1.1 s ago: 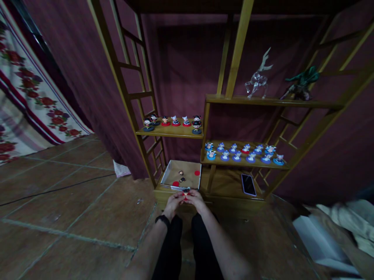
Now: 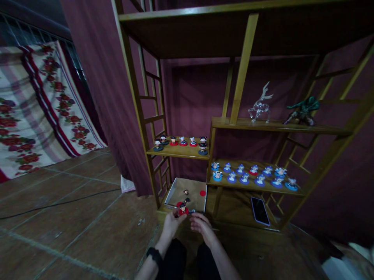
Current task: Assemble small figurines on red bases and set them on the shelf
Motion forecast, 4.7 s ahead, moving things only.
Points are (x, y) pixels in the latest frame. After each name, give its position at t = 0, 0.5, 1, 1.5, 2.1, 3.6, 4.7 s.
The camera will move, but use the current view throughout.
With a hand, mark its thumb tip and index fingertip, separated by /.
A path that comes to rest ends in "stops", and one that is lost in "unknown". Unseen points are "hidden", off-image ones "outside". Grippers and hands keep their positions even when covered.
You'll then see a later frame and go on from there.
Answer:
small figurine on red base: (183, 208) (185, 199) (189, 214) (188, 219) (195, 225) (190, 220) (190, 222)
left hand: (188, 216)/(186, 211) (189, 208)/(186, 202) (191, 222)/(190, 210) (188, 225)/(190, 216) (188, 231)/(195, 216) (194, 223)/(192, 225) (191, 225)/(190, 222)
right hand: (194, 217)/(193, 215) (198, 213)/(196, 210) (191, 217)/(192, 214) (189, 225)/(192, 224) (194, 228)/(197, 224) (191, 223)/(194, 221) (191, 224)/(193, 221)

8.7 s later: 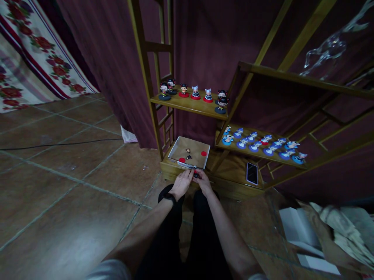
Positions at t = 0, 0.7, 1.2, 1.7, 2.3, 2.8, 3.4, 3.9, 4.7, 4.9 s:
small figurine on red base: (196, 175) (189, 175) (189, 121) (197, 111) (204, 102) stops
round red base: (203, 153) (203, 153) (203, 153) (203, 153) (203, 153) (203, 153) hidden hidden (186, 149) (183, 150)
left hand: (191, 180)/(195, 170) (191, 180)/(193, 173) (196, 131)/(192, 123) unknown
right hand: (194, 178)/(195, 171) (193, 177)/(193, 173) (198, 174)/(196, 172) (199, 175)/(197, 172) (198, 175)/(196, 172) (201, 173)/(198, 170) (200, 153)/(199, 151) (199, 152)/(199, 151) (185, 150)/(186, 146) (186, 148)/(186, 146)

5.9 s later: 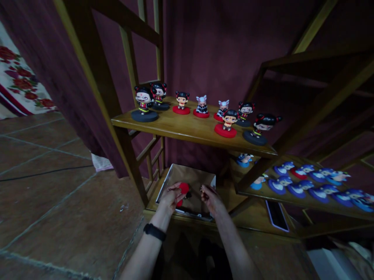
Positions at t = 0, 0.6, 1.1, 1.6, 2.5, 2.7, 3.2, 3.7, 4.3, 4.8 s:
round red base: (184, 188) (191, 190) (192, 190) stops
left hand: (183, 191)/(181, 183) (192, 189)/(190, 185) (191, 190)/(192, 188) (192, 189)/(192, 188) (192, 188)/(193, 187) (193, 189)/(193, 188) (191, 187)/(191, 187) (193, 188)/(192, 189) (194, 189)/(193, 191) (193, 190)/(191, 194)

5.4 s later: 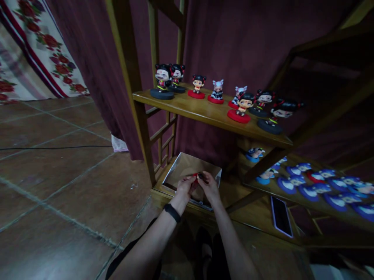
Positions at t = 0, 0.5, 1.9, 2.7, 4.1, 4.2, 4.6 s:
left hand: (197, 177)/(195, 178) (201, 178)/(198, 178) (203, 180)/(200, 176) (200, 179)/(200, 176) (199, 173)/(200, 177) (199, 173)/(200, 178) (198, 174)/(198, 171)

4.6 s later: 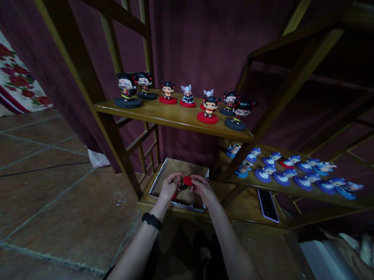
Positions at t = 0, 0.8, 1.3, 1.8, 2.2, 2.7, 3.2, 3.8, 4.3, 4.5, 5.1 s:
round red base: (188, 180) (187, 180) (186, 185) (186, 186) (186, 188) (185, 182) (185, 184) (193, 224) (199, 265) (197, 272) (184, 255)
small black-haired figurine: (183, 187) (188, 185) (187, 180) (188, 180) (188, 182) (189, 179) (190, 180) (195, 213) (205, 251) (200, 259) (189, 245)
left hand: (183, 178)/(183, 176) (186, 183)/(184, 181) (185, 182)/(184, 182) (187, 183)/(186, 182) (189, 184)/(187, 183) (191, 186)/(189, 180) (191, 190)/(190, 183) (195, 220)/(192, 211) (205, 274)/(201, 247) outside/(201, 253) (191, 261)/(188, 245)
right hand: (193, 181)/(192, 178) (193, 181)/(193, 182) (190, 184)/(190, 182) (188, 184)/(188, 181) (188, 185)/(188, 182) (190, 184)/(189, 182) (190, 185)/(189, 183) (197, 222)/(193, 216) (210, 275)/(202, 255) outside/(198, 259) (189, 263)/(186, 247)

